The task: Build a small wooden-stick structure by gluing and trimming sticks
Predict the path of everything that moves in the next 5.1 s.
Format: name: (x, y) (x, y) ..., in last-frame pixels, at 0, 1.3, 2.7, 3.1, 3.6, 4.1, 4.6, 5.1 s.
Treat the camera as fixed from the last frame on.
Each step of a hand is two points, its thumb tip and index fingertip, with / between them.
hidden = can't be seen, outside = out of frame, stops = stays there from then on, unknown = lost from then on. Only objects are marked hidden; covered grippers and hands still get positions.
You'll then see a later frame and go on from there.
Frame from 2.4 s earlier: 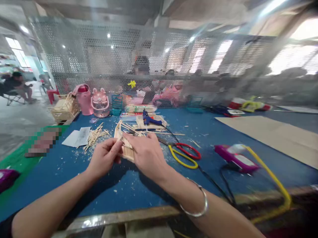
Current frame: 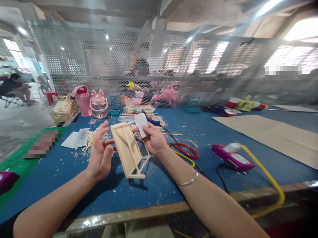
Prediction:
wooden stick frame with slatted base: (129, 149) (131, 162) (132, 162) (134, 157) stops
small white sandpaper piece: (141, 124) (117, 136) (118, 140) (124, 130) (122, 135) (119, 140) (124, 136) (125, 136)
left hand: (110, 146)/(108, 126) (115, 143)/(115, 140) (119, 142)/(119, 140) (120, 143)/(119, 142) (120, 144)/(119, 143) (119, 144)/(123, 144) stops
right hand: (141, 125)/(138, 122) (126, 147)/(114, 138) (123, 150)/(118, 140) (126, 143)/(123, 136) (125, 143)/(122, 136) (122, 150)/(119, 140) (127, 146)/(123, 138) (129, 146)/(124, 138)

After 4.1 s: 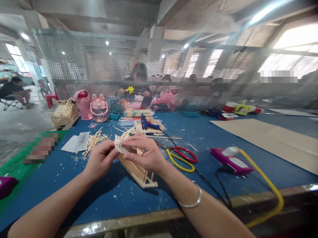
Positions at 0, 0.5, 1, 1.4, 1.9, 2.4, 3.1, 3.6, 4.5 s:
wooden stick frame with slatted base: (136, 166) (136, 163) (135, 164) (136, 165) (136, 163) (134, 166) (133, 165) (132, 160) (130, 149)
small white sandpaper piece: (120, 144) (124, 141) (125, 140) (122, 145) (124, 141) (123, 141) (122, 137) (136, 129) (139, 131)
left hand: (120, 148)/(123, 148) (120, 149)/(123, 148) (119, 149)/(122, 148) (120, 149)/(123, 148) (120, 149)/(123, 146) (116, 147)/(119, 146) (117, 148)/(121, 147) (114, 142)/(116, 142) (121, 148)/(123, 153)
right hand: (122, 155)/(119, 144) (127, 151)/(123, 143) (129, 151)/(124, 142) (129, 152)/(122, 144) (129, 151)/(121, 144) (133, 147)/(125, 142) (128, 147)/(119, 137) (140, 135)/(135, 129) (140, 128)/(138, 129)

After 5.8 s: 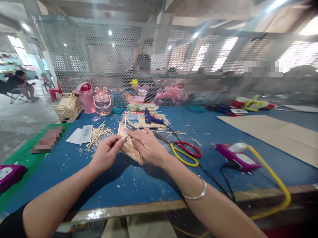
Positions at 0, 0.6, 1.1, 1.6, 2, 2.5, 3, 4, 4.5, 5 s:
wooden stick frame with slatted base: (131, 147) (130, 146) (130, 146) (131, 142) (130, 146) (131, 145) (133, 145) (133, 144) (131, 142) (123, 136)
small white sandpaper piece: (124, 134) (125, 133) (123, 133) (128, 125) (122, 133) (129, 137) (131, 134) (134, 126) (139, 130) (136, 135)
left hand: (124, 140)/(126, 144) (124, 139)/(126, 144) (124, 140)/(126, 144) (124, 139)/(125, 144) (121, 137)/(124, 141) (123, 138)/(124, 143) (125, 140)/(125, 146) (122, 136)/(122, 142) (120, 133)/(120, 138) (112, 129)/(109, 125)
right hand: (131, 139)/(121, 129) (131, 140)/(121, 128) (131, 140)/(123, 129) (133, 138)/(125, 128) (132, 139)/(123, 129) (134, 142)/(124, 135) (138, 141)/(128, 137) (138, 132)/(131, 127) (142, 127)/(138, 127) (137, 134)/(137, 127)

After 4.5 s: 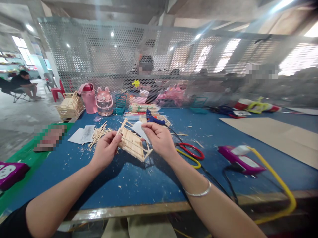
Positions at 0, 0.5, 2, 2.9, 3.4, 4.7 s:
wooden stick frame with slatted base: (133, 142) (125, 136) (129, 134) (130, 140) (131, 144) (128, 143)
small white sandpaper piece: (141, 130) (137, 136) (143, 128) (135, 130) (126, 136) (120, 136)
left hand: (122, 133)/(122, 138) (114, 129)/(111, 126) (118, 132)/(116, 133) (126, 141)/(128, 137) (125, 141)/(125, 139) (126, 140)/(124, 139)
right hand: (143, 128)/(140, 128) (138, 135)/(139, 127) (143, 127)/(144, 122) (138, 135)/(131, 131) (138, 139)/(127, 133) (134, 138)/(123, 132)

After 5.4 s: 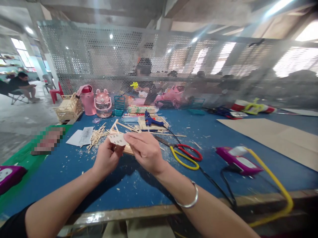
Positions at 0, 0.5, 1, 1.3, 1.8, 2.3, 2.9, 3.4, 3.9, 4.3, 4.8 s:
wooden stick frame with slatted base: (127, 145) (130, 141) (122, 136) (123, 135) (124, 137) (125, 138) (125, 140) stops
small white sandpaper piece: (117, 139) (144, 123) (148, 122) (142, 127) (136, 129) (129, 130) (128, 132) (126, 134) stops
left hand: (124, 142)/(122, 139) (119, 135)/(117, 132) (104, 123)/(105, 127) (108, 127)/(106, 125) (122, 140)/(126, 138) (124, 141)/(125, 144) stops
right hand: (133, 138)/(125, 135) (147, 125)/(143, 125) (145, 127)/(141, 126) (141, 131)/(139, 132) (135, 130)/(133, 131) (133, 138)/(125, 133) (134, 137)/(125, 132) (130, 139)/(123, 129) (131, 137)/(122, 128) (130, 138)/(120, 130) (130, 138)/(121, 131)

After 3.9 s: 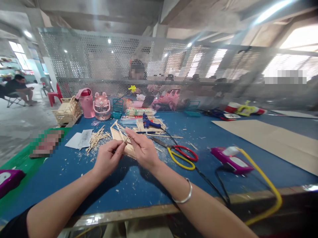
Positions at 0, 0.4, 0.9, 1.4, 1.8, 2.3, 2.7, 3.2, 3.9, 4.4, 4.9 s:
right hand: (130, 139)/(121, 131) (129, 141)/(119, 132) (129, 140)/(120, 133) (128, 142)/(122, 134) (134, 138)/(125, 134) (134, 138)/(126, 133) (130, 139)/(124, 136) (131, 139)/(124, 135) (132, 138)/(127, 135) (131, 140)/(122, 136) (132, 138)/(124, 135)

